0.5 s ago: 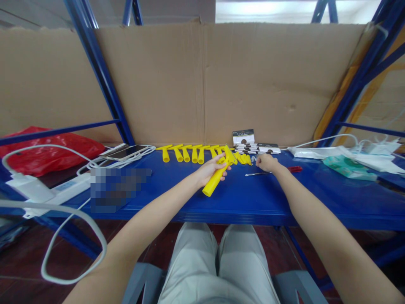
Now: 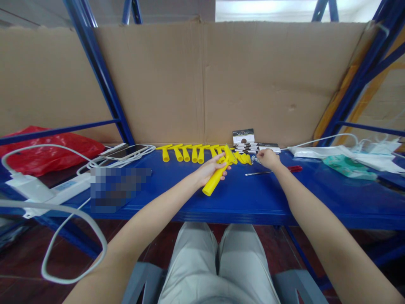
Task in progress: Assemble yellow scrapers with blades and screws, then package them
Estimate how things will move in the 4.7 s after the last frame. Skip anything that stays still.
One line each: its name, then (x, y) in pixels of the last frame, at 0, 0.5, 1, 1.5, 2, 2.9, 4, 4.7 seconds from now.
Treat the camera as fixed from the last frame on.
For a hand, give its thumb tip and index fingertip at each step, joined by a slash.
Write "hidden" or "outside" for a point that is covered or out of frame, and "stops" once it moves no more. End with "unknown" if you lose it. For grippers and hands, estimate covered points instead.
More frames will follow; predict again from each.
right hand: (258, 157)/(255, 158) (262, 162)/(259, 162) (258, 162)/(257, 163) (254, 162)/(253, 163) (254, 161)/(252, 163) (255, 160)/(252, 160) (234, 156)/(235, 157) (231, 157)/(233, 153)

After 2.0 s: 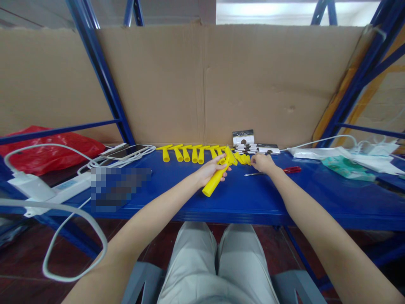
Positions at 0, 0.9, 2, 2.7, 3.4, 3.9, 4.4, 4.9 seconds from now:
red-handled screwdriver: (285, 171) (285, 171) (285, 171) (285, 171) (285, 171) (285, 171) (276, 171) (266, 172)
right hand: (253, 162)/(252, 164) (255, 161)/(251, 160) (234, 156)/(235, 157) (231, 157)/(233, 154) (231, 158)/(232, 156) (246, 146)/(245, 144) (292, 172)/(286, 168) (280, 172)/(274, 173)

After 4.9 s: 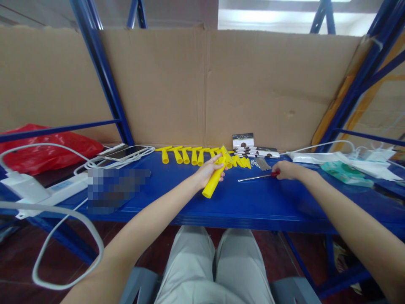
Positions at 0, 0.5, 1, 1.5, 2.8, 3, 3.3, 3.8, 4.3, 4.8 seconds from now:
yellow plastic scraper: (216, 175) (215, 173) (215, 174) (216, 175) (214, 176) (211, 174) (206, 173) (202, 174) stops
red-handled screwdriver: (266, 177) (251, 173) (257, 162) (259, 158) (258, 159) (256, 158) (247, 160) (244, 161) (242, 165) (243, 165)
left hand: (223, 165)/(223, 153) (221, 165)/(218, 153) (221, 164)/(219, 153) (222, 165)/(220, 153) (222, 166)/(220, 153) (219, 165)/(218, 151) (213, 164)/(212, 151) (208, 165)/(209, 154) stops
right hand: (279, 175)/(273, 176) (261, 173)/(257, 173) (268, 164)/(266, 165) (268, 162)/(266, 163) (267, 162)/(265, 165) (265, 163)/(262, 164) (258, 167)/(257, 164) (251, 167)/(251, 165) (250, 168)/(251, 167) (252, 169)/(255, 169)

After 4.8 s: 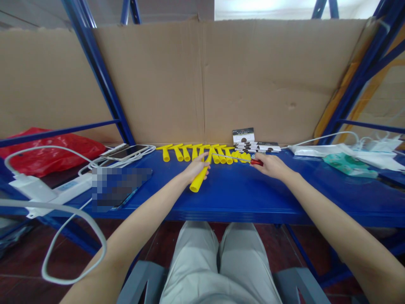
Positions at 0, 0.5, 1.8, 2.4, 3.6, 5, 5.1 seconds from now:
right hand: (253, 164)/(256, 164) (249, 167)/(257, 167) (249, 166)/(255, 169) (249, 166)/(255, 169) (247, 173)/(255, 171) (251, 164)/(253, 164) (251, 164)/(252, 164)

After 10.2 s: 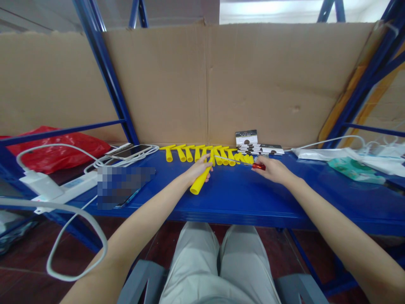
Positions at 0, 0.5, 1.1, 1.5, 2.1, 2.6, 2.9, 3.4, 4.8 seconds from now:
yellow plastic scraper: (203, 175) (203, 174) (203, 174) (204, 174) (204, 174) (208, 174) (213, 174) (211, 177) hidden
red-handled screwdriver: (244, 164) (244, 164) (244, 163) (244, 164) (248, 161) (250, 169) (251, 173) (251, 173) (263, 172)
left hand: (212, 163)/(211, 154) (211, 162)/(210, 154) (211, 163)/(210, 153) (212, 163)/(210, 152) (212, 165)/(211, 154) (213, 165)/(209, 156) (218, 168)/(207, 157) (215, 169)/(209, 158) unknown
right hand: (253, 168)/(257, 168) (251, 169)/(254, 171) (252, 168)/(256, 167) (252, 169)/(256, 168) (257, 166)/(259, 164) (258, 172)/(260, 170) (259, 175)/(260, 174) (261, 176)/(257, 172) (280, 174)/(269, 170)

